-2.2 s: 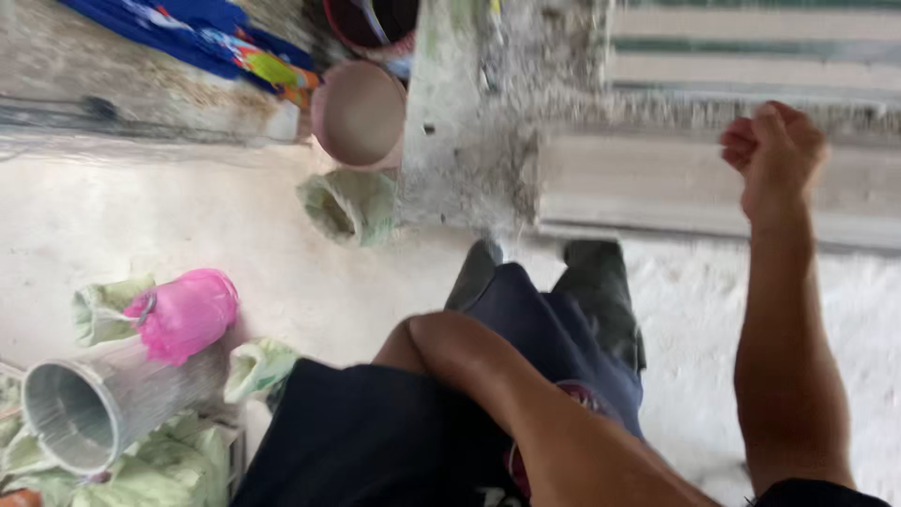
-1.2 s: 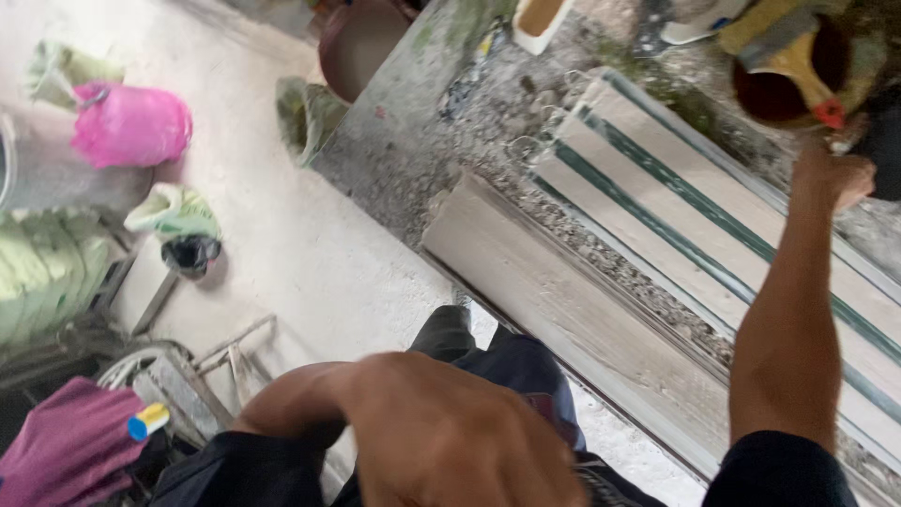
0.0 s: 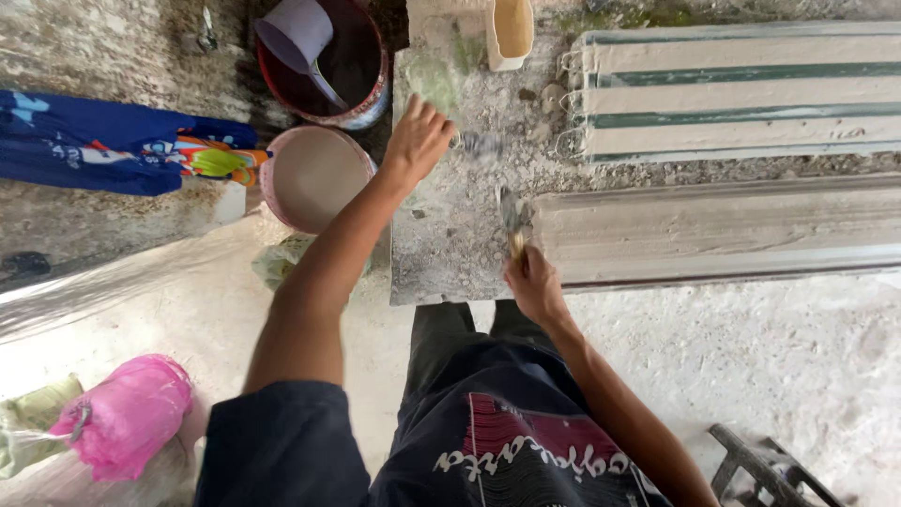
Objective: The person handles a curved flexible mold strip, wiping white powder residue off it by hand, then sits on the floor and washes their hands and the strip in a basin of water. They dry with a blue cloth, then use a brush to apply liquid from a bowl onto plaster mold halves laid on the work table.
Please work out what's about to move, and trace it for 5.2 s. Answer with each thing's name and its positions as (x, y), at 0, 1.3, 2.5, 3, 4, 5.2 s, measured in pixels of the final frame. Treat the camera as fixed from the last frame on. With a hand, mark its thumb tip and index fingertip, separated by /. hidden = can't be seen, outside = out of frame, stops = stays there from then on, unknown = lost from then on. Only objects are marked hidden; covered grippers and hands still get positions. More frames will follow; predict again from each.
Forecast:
putty knife with black and yellow handle: (462, 141) (463, 183) (459, 186) (469, 199) (478, 209) (471, 206)
putty knife with wooden handle: (514, 237) (479, 213) (482, 178) (485, 185) (499, 207) (477, 216)
left hand: (437, 139)/(445, 125) (476, 219)/(465, 203) (469, 209)/(461, 203) (469, 218)/(469, 213) (485, 228)/(474, 227) (478, 232)/(468, 232)
right hand: (508, 260)/(515, 261) (479, 220)/(481, 206) (475, 198)/(484, 181) (486, 203)/(487, 186) (500, 224)/(501, 213) (477, 230)/(478, 215)

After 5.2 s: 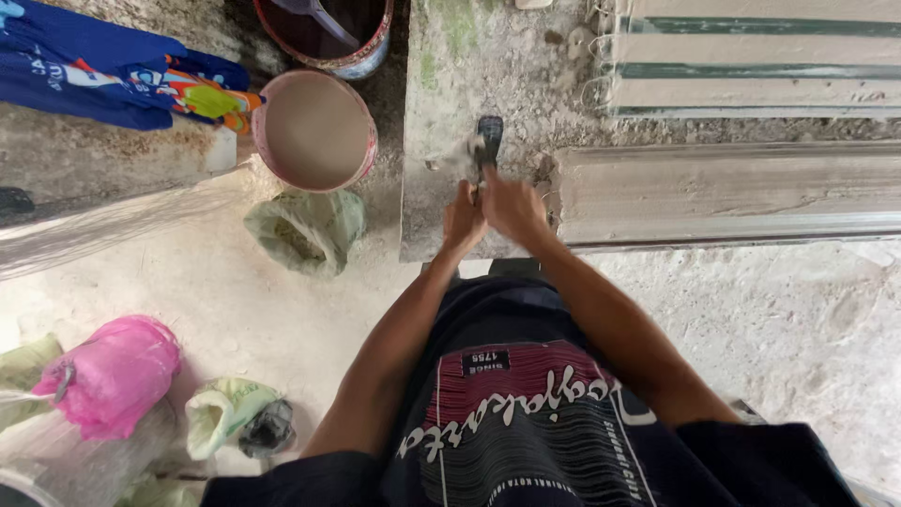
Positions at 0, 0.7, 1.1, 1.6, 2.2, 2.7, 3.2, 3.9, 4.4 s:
putty knife with black and yellow handle: (483, 158) (477, 166) (459, 222) (467, 206) (463, 199) (452, 196) (447, 209) (442, 204) (435, 200)
putty knife with wooden handle: (487, 169) (505, 109) (423, 188) (418, 196) (472, 131) (482, 169) (469, 205) (505, 155) (461, 184)
left hand: (487, 187)/(475, 188) (479, 190)/(465, 189) (460, 239)/(451, 239) (474, 230)/(463, 229) (469, 230)/(447, 211) (448, 220)/(437, 204) (440, 232)/(429, 217) (429, 222)/(436, 237) (431, 215)/(426, 221)
right hand: (487, 184)/(488, 168) (503, 136)/(503, 113) (421, 196)/(417, 202) (416, 204)/(422, 200) (477, 135)/(490, 133) (490, 180)/(496, 178) (476, 216)/(474, 227) (511, 175)/(512, 166) (480, 207)/(471, 188)

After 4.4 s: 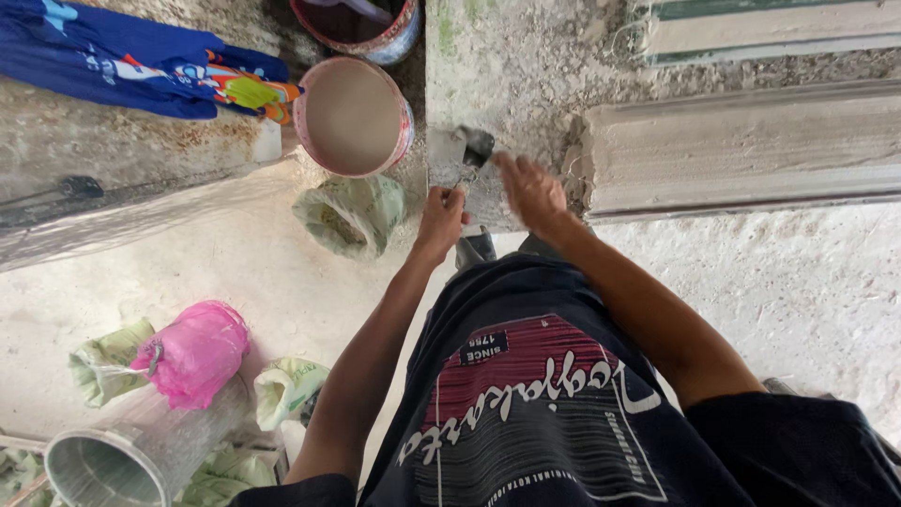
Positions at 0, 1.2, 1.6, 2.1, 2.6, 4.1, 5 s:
putty knife with black and yellow handle: (466, 173) (341, 161) (343, 173) (366, 175) (463, 153) (482, 178) (441, 165)
putty knife with wooden handle: (493, 155) (430, 182) (452, 172) (451, 90) (543, 171) (508, 167) (533, 131)
left hand: (462, 188)/(458, 196) (343, 190)/(349, 197) (349, 201)/(358, 206) (373, 206)/(380, 208) (456, 181)/(455, 181) (470, 214)/(465, 193) (451, 205)/(433, 187)
right hand: (514, 178)/(504, 159) (441, 190)/(436, 185) (463, 184)/(473, 180) (477, 101)/(460, 86) (547, 180)/(545, 160) (524, 177)/(515, 177) (550, 168)/(548, 152)

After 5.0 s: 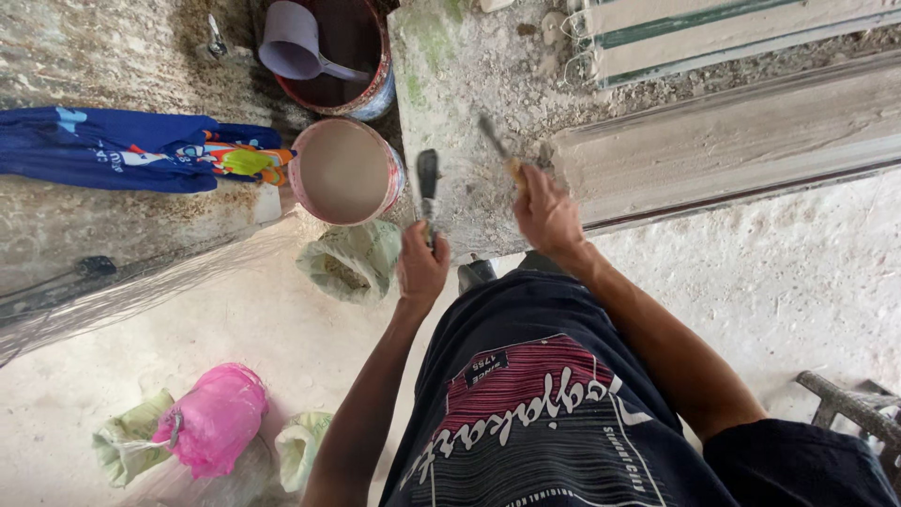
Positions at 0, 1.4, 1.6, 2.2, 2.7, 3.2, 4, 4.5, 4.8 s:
putty knife with black and yellow handle: (427, 200) (578, 48) (602, 45) (544, 75) (456, 148) (396, 279) (362, 255) (370, 264) (374, 258)
putty knife with wooden handle: (507, 158) (718, 7) outside (662, 4) (589, 61) (426, 220) (433, 189) (431, 175) (407, 210)
left hand: (441, 235)/(422, 221) (579, 94)/(575, 79) (602, 95)/(586, 73) (552, 117)/(543, 105) (478, 173)/(466, 176) (419, 291)/(416, 293) (388, 272)/(384, 274) (394, 280)/(391, 282) (398, 274)/(395, 277)
right hand: (528, 188)/(524, 174) (721, 49)/(712, 19) (736, 38)/(724, 5) (668, 65)/(677, 28) (622, 103)/(621, 77) (434, 223)/(409, 219) (465, 194)/(436, 186) (431, 181)/(432, 176) (432, 210)/(411, 195)

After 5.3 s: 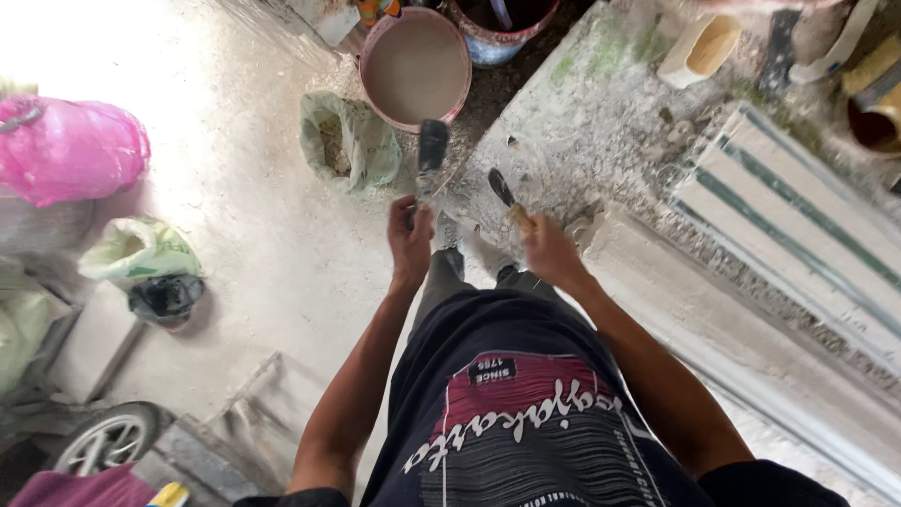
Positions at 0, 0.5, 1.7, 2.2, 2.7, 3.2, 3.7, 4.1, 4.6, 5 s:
putty knife with black and yellow handle: (428, 172) (466, 211) (479, 196) (620, 201) (737, 90) (756, 35) (739, 55) hidden hidden hidden
putty knife with wooden handle: (514, 206) (488, 219) (584, 224) (659, 288) (739, 352) (743, 405) (757, 377) (701, 310) (618, 228) (663, 269)
left hand: (424, 207)/(419, 201) (455, 222)/(449, 222) (468, 216)/(473, 209) (597, 219)/(586, 210) (712, 101)/(714, 74) (727, 46)/(737, 24) (696, 98)/(708, 68) (588, 234)/(590, 213) (590, 216)/(595, 197) (606, 201)/(606, 175)
right hand: (523, 230)/(526, 226) (500, 236)/(495, 245) (563, 245)/(562, 233) (639, 306)/(637, 294) (725, 377)/(717, 361) (732, 422)/(722, 410) (749, 398)/(746, 383) (699, 321)/(700, 301) (622, 241)/(628, 222) (670, 295)/(666, 269)

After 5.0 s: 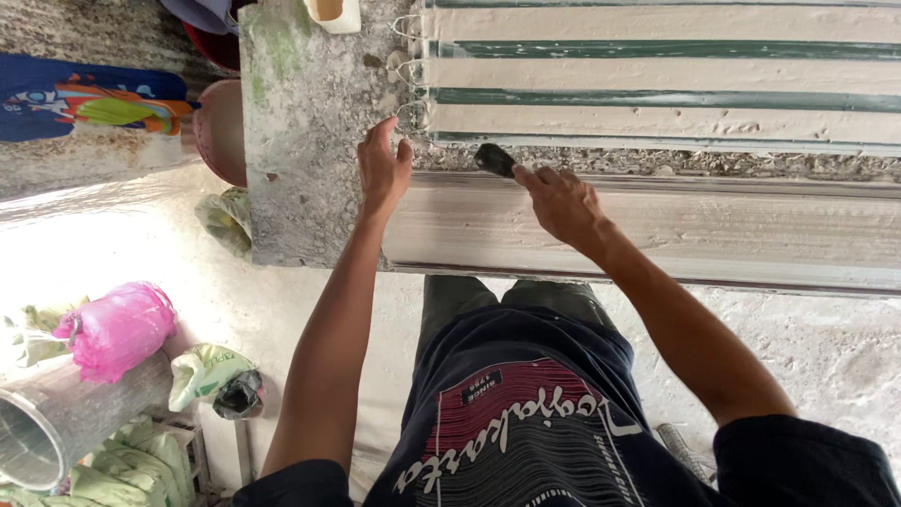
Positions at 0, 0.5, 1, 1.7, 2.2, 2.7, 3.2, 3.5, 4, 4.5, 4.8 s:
putty knife with wooden handle: (512, 169) (456, 173) (456, 175) (433, 170) (425, 150) (447, 157) (448, 155) (449, 157) (442, 155) (446, 148) (454, 132)
left hand: (407, 142)/(393, 117) (411, 121)/(389, 100) (436, 138)/(431, 145) (456, 117)/(462, 130) (468, 121)/(456, 129) (418, 137)/(424, 113) (428, 125)/(440, 107) (430, 129)/(442, 112) (432, 136)/(437, 133) (446, 162)/(443, 166) (448, 167)/(439, 170)
right hand: (535, 191)/(515, 167) (465, 198)/(468, 166) (448, 198)/(454, 171) (429, 194)/(439, 163) (421, 162)/(431, 136) (436, 176)/(448, 144) (443, 173)/(450, 140) (441, 169)/(448, 134) (436, 173)/(444, 138) (443, 162)/(445, 137) (437, 161)/(451, 125)

